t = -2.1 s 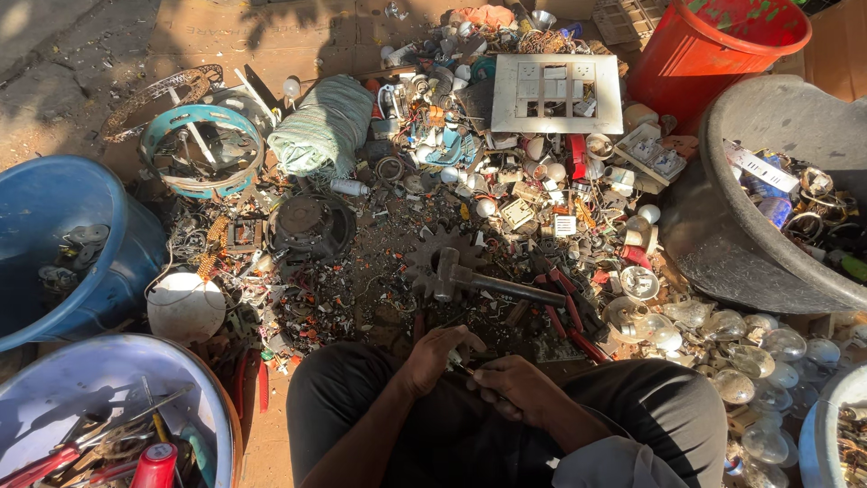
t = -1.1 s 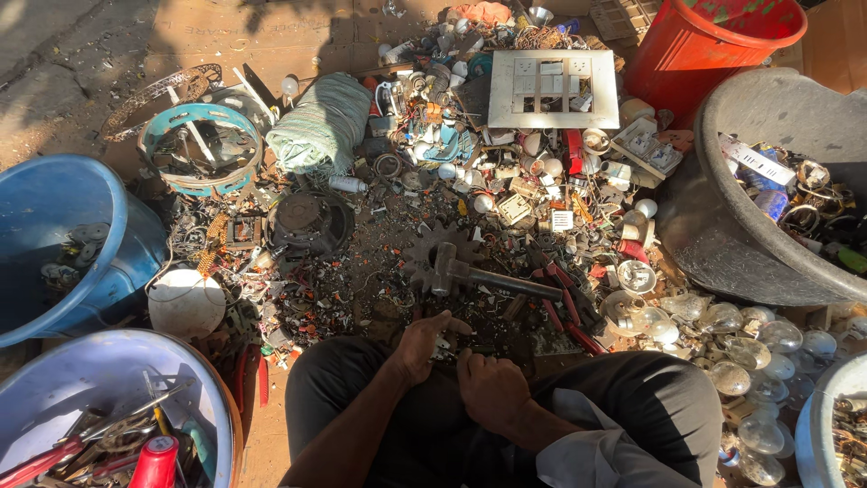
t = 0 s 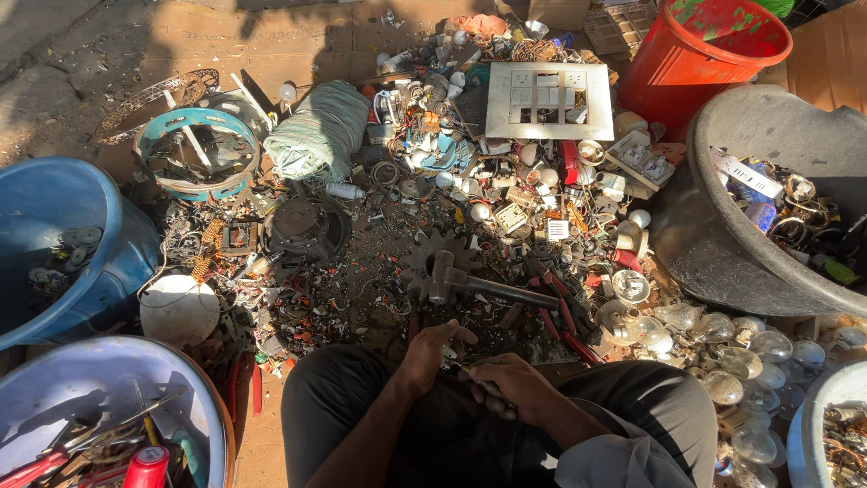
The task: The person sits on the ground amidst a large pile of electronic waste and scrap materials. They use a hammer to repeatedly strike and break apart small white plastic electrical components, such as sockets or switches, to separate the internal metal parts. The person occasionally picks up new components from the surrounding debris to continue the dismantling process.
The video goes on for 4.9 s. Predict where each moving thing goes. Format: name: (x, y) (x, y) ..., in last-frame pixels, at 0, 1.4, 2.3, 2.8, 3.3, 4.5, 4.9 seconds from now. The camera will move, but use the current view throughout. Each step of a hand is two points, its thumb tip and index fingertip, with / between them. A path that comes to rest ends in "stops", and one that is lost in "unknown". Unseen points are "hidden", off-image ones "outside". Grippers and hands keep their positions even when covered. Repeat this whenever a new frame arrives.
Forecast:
thin screwdriver: (473, 375) (465, 354) (460, 358) (466, 364) stops
right hand: (473, 368)/(465, 381) (475, 368)/(477, 356) (473, 372)/(469, 362) (469, 368)/(476, 383) (465, 371)/(474, 385) (468, 374)/(482, 365) (469, 370)/(486, 374)

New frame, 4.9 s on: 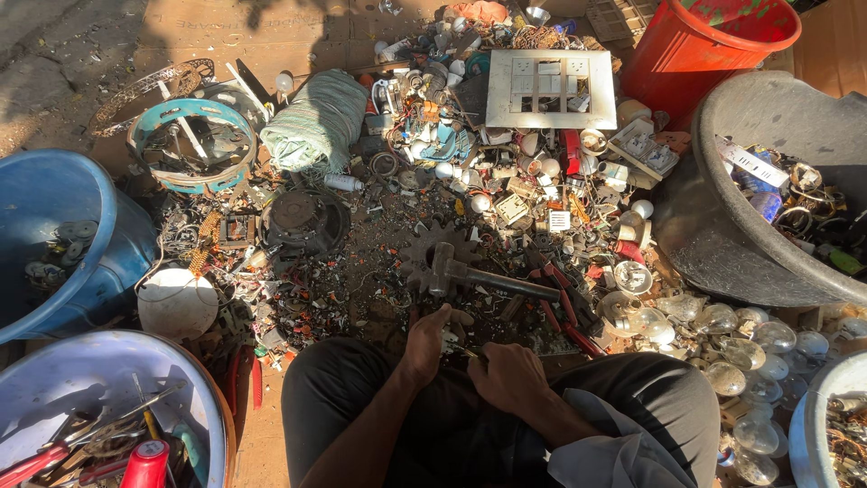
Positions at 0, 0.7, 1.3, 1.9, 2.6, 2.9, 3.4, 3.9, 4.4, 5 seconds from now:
thin screwdriver: (473, 355) (477, 352) (473, 348) (482, 336) (490, 326) (500, 321) (487, 332) (472, 343) (474, 350) (476, 352)
left hand: (442, 303)/(469, 323) (440, 301)/(468, 319) (437, 301)/(465, 319) (434, 303)/(464, 315) (448, 313)/(472, 324) (448, 315)/(471, 325) (454, 308)/(470, 323) (439, 305)/(457, 314) (442, 306)/(458, 316) (463, 318)/(471, 320)
right hand: (472, 366)/(489, 370) (472, 361)/(486, 358) (477, 347)/(485, 342) (464, 363)/(463, 328) (474, 351)/(467, 326) (478, 341)/(474, 320) (476, 338)/(469, 312) (478, 356)/(476, 339) (475, 361)/(471, 345) (479, 364)/(478, 355)

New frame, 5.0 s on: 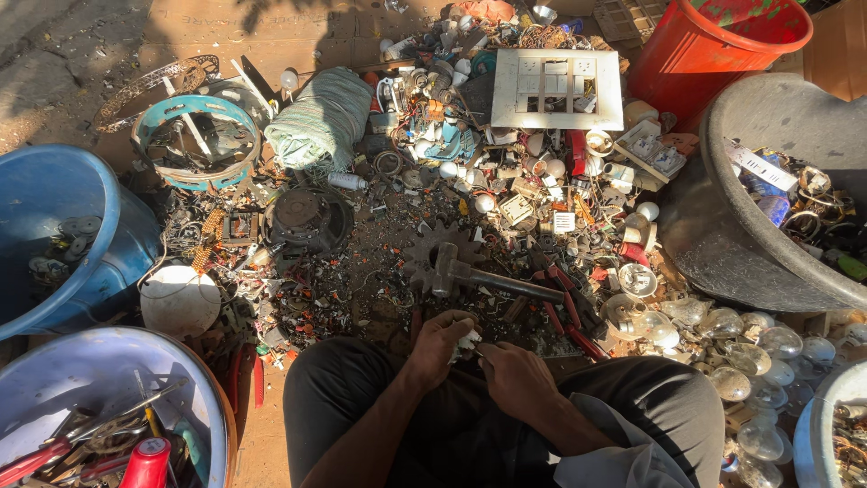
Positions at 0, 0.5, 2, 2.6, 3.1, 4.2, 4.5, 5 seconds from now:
thin screwdriver: (478, 351) (498, 331) (555, 334) (686, 460) (602, 389) hidden hidden hidden
small white electrical switch: (465, 342) (463, 332) (523, 336) hidden hidden hidden hidden hidden
small white plastic piece: hidden hidden hidden hidden hidden (478, 236) (476, 237) (494, 245)
left hand: (465, 317)/(474, 319) (458, 306)/(458, 314) (422, 300)/(456, 306) (458, 319)/(474, 322) (440, 310)/(461, 307) (419, 294)/(410, 288) (420, 288)/(411, 284) (421, 287)/(418, 286)
right hand: (481, 363)/(480, 354) (487, 345)/(494, 326) (539, 343)/(535, 337) (666, 460)/(644, 435) (580, 399)/(575, 388) (500, 247)/(494, 235) (487, 238)/(476, 221) (507, 248)/(503, 254)

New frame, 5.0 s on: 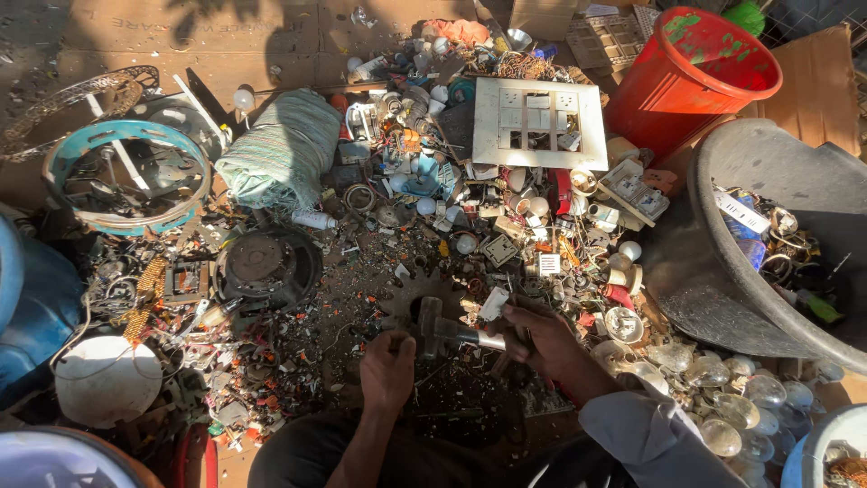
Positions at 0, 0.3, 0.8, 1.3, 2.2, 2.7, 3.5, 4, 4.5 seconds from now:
metal hammer: (465, 335) (465, 335) (465, 335) (465, 335) (465, 335) (462, 346) (449, 350) stops
small white plastic piece: (494, 304) outside hidden hidden hidden hidden hidden hidden hidden
small white light bulb: (466, 244) (466, 244) (466, 244) (442, 275) (395, 335) (395, 334) (392, 342) stops
left hand: (410, 341)/(406, 339) (417, 340)/(412, 339) (422, 343)/(419, 346) (418, 343)/(415, 342) (397, 346)/(385, 322) (396, 341)/(386, 321) (393, 335)/(384, 330) (390, 332)/(384, 329) (388, 330)/(383, 324)
right hand: (509, 309)/(504, 314) outside (463, 288)/(464, 286) (469, 248)/(472, 230) (471, 392)/(474, 373) (460, 356)/(457, 354) (440, 366)/(447, 343) stops

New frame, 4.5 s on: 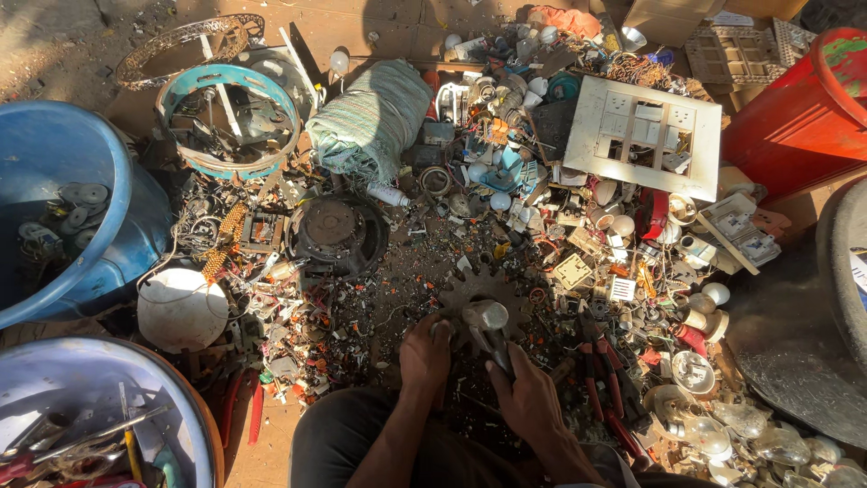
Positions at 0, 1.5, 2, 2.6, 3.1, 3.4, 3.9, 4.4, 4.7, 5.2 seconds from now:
metal hammer: (499, 352) (498, 356) (491, 352) (503, 348) (493, 347) (496, 349) (507, 350) (502, 356) (519, 373) (518, 375)
small white light bulb: (440, 329) (440, 325) (440, 326) (444, 329) (444, 321) (443, 325) (452, 321) (457, 321) (430, 302) (383, 301)
left hand: (445, 317)/(438, 310) (452, 331)/(436, 312) (446, 324)/(440, 314) (434, 312)/(444, 326) (456, 331)/(439, 311) (451, 324)/(443, 309) (460, 332)/(448, 312) (463, 334)/(453, 315) (443, 306)/(438, 293) (376, 285)/(382, 280)
right hand: (489, 364)/(498, 339) (486, 364)/(498, 342) (486, 366)/(496, 345) (490, 359)/(501, 340) (487, 360)/(498, 342) (487, 357)/(499, 336) (498, 359)/(498, 359) (490, 367)/(501, 348) (506, 370)/(504, 377) (499, 392)/(515, 383)

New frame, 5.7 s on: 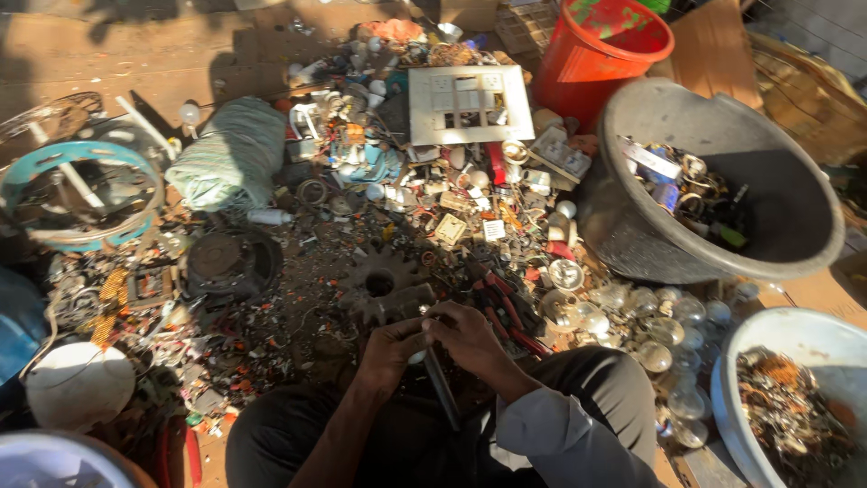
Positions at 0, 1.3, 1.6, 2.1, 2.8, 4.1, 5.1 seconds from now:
metal hammer: (425, 350) (425, 350) (425, 350) (425, 350) (421, 346) (388, 321) (393, 327)
clear glass light bulb: (561, 310) (561, 310) (561, 310) (555, 304) (362, 327) (333, 329) (337, 331)
left hand: (427, 332)/(433, 322) (383, 337)/(370, 337) (341, 346)/(332, 342) (340, 352)/(330, 349) (379, 331)/(362, 305) (334, 341)/(314, 316) (328, 346)/(321, 319)
right hand: (426, 324)/(426, 319) (799, 401)/(793, 388) (698, 346)/(690, 334) (570, 322)/(567, 283) (408, 327)/(401, 319) (374, 333)/(379, 308) (375, 337)/(380, 315)

